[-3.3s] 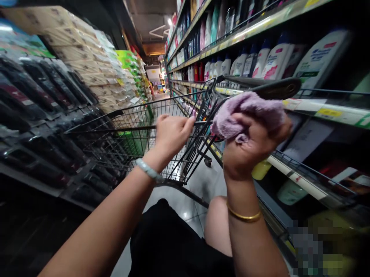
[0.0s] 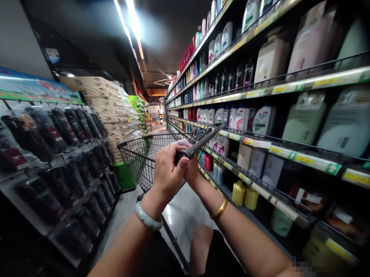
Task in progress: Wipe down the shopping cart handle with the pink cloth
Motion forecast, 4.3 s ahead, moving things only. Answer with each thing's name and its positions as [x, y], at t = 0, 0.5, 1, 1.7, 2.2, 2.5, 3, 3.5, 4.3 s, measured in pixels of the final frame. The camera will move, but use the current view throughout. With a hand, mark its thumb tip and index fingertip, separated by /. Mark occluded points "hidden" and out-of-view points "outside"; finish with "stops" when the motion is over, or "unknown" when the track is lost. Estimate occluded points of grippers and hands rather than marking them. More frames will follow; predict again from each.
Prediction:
pink cloth: hidden [202, 145] [142, 151] [170, 152] [158, 154] [139, 157] [135, 156] [131, 161] [136, 145]
black wire shopping cart: [157, 163] [152, 181] [155, 184] [145, 189] [147, 180] [149, 180] [152, 177] [151, 180] [151, 173]
left hand: [189, 159]/[186, 153] [155, 155]/[149, 166] [126, 159]/[128, 168] [124, 157]/[117, 168] [118, 151]/[114, 160] [120, 145]/[125, 151] [117, 148]/[118, 160] [111, 149]/[108, 162] [123, 142]/[118, 154]

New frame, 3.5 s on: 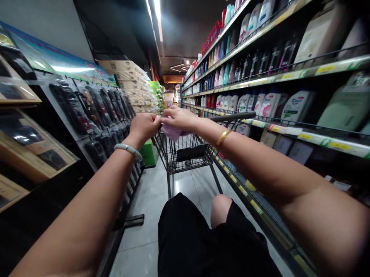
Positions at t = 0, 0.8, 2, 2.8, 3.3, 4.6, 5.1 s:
pink cloth: [172, 129] [175, 117] [207, 118] [207, 122] [220, 119] [221, 134] [197, 140]
black wire shopping cart: [186, 146] [183, 144] [182, 144] [180, 143] [181, 145] [182, 151] [182, 155]
left hand: [159, 118]/[156, 128] [165, 114]/[158, 126] [159, 115]/[153, 125] [178, 116]/[174, 123] [180, 116]/[173, 125] [177, 118]/[167, 131] [183, 122]/[176, 131]
right hand: [162, 122]/[163, 119] [179, 125]/[173, 116] [206, 126]/[203, 114] [196, 115]/[202, 119] [215, 115]/[212, 115] [214, 150]/[211, 135] [203, 146]/[199, 137]

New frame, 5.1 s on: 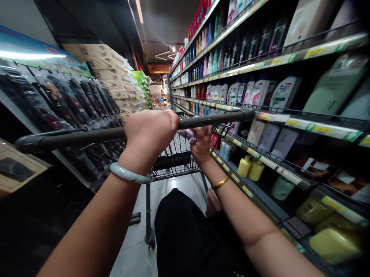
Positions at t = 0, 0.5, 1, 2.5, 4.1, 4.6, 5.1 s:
pink cloth: [188, 134] [173, 136] [160, 142] [181, 150] hidden hidden [231, 125]
black wire shopping cart: [172, 152] [163, 146] [172, 146] [173, 144] [178, 141] [176, 139] [176, 142]
left hand: [170, 115]/[165, 126] [133, 120]/[118, 133] [152, 118]/[139, 137] [150, 118]/[138, 137] [144, 117]/[130, 133] [150, 116]/[136, 133] [144, 115]/[132, 132]
right hand: [195, 140]/[191, 130] [180, 139]/[173, 133] [157, 149]/[151, 148] [182, 153]/[180, 151] unknown

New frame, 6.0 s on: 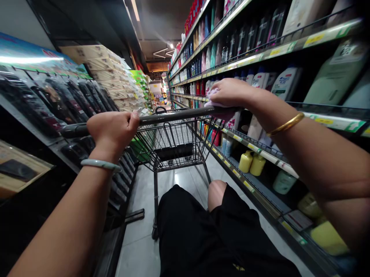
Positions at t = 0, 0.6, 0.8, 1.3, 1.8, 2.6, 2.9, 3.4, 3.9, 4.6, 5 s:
pink cloth: [219, 105] [208, 100] [207, 97] [186, 104] [177, 106] [183, 133] [176, 135] [169, 136] [162, 147] [180, 160] [179, 150]
black wire shopping cart: [175, 140] [176, 137] [178, 134] [176, 136] [167, 143] [167, 134] [165, 141] [168, 138] [169, 135] [175, 138] [175, 136]
left hand: [136, 112]/[128, 125] [129, 112]/[124, 124] [132, 106]/[134, 105] [170, 99]/[170, 113] [151, 103]/[155, 120] [132, 101]/[148, 111] [154, 112]/[153, 120] [150, 110]/[152, 120] [144, 110]/[148, 124] stops
right hand: [204, 101]/[204, 98] [211, 100]/[203, 94] [207, 97]/[199, 89] [188, 106]/[182, 99] [180, 113]/[176, 107] [180, 137]/[180, 132] [174, 142]/[173, 136] [167, 146]/[171, 128] [162, 154]/[164, 139] [178, 160]/[181, 155] [176, 151]/[178, 146]

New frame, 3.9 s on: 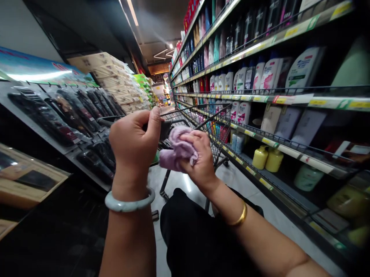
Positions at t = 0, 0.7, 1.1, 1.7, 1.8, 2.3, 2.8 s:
pink cloth: [178, 148] [195, 161] [194, 151] [202, 160] [203, 161] [200, 153] [200, 145]
black wire shopping cart: [185, 135] [192, 138] [193, 135] [197, 134] [197, 134] [198, 134] [190, 139]
right hand: [178, 156]/[180, 140] [194, 161]/[196, 156] [192, 152]/[193, 146] [201, 160]/[202, 154] [203, 161]/[203, 155] [198, 155]/[199, 149] [196, 151]/[196, 140]

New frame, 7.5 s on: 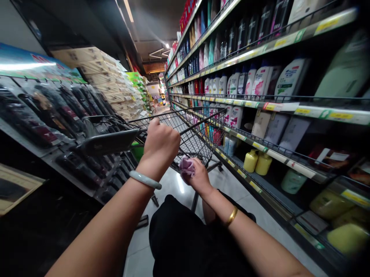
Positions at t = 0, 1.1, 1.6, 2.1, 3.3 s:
pink cloth: [187, 168] [177, 160] [174, 146] [163, 123] [154, 136]
black wire shopping cart: [182, 140] [180, 136] [174, 137] [174, 140] [158, 149]
left hand: [178, 132]/[172, 146] [168, 132]/[159, 141] [168, 130]/[160, 141] [166, 131]/[160, 140] [151, 133]/[140, 141]
right hand: [182, 168]/[183, 164] [172, 163]/[176, 158] [171, 148]/[174, 141] [160, 126]/[161, 128] [144, 135]/[149, 134]

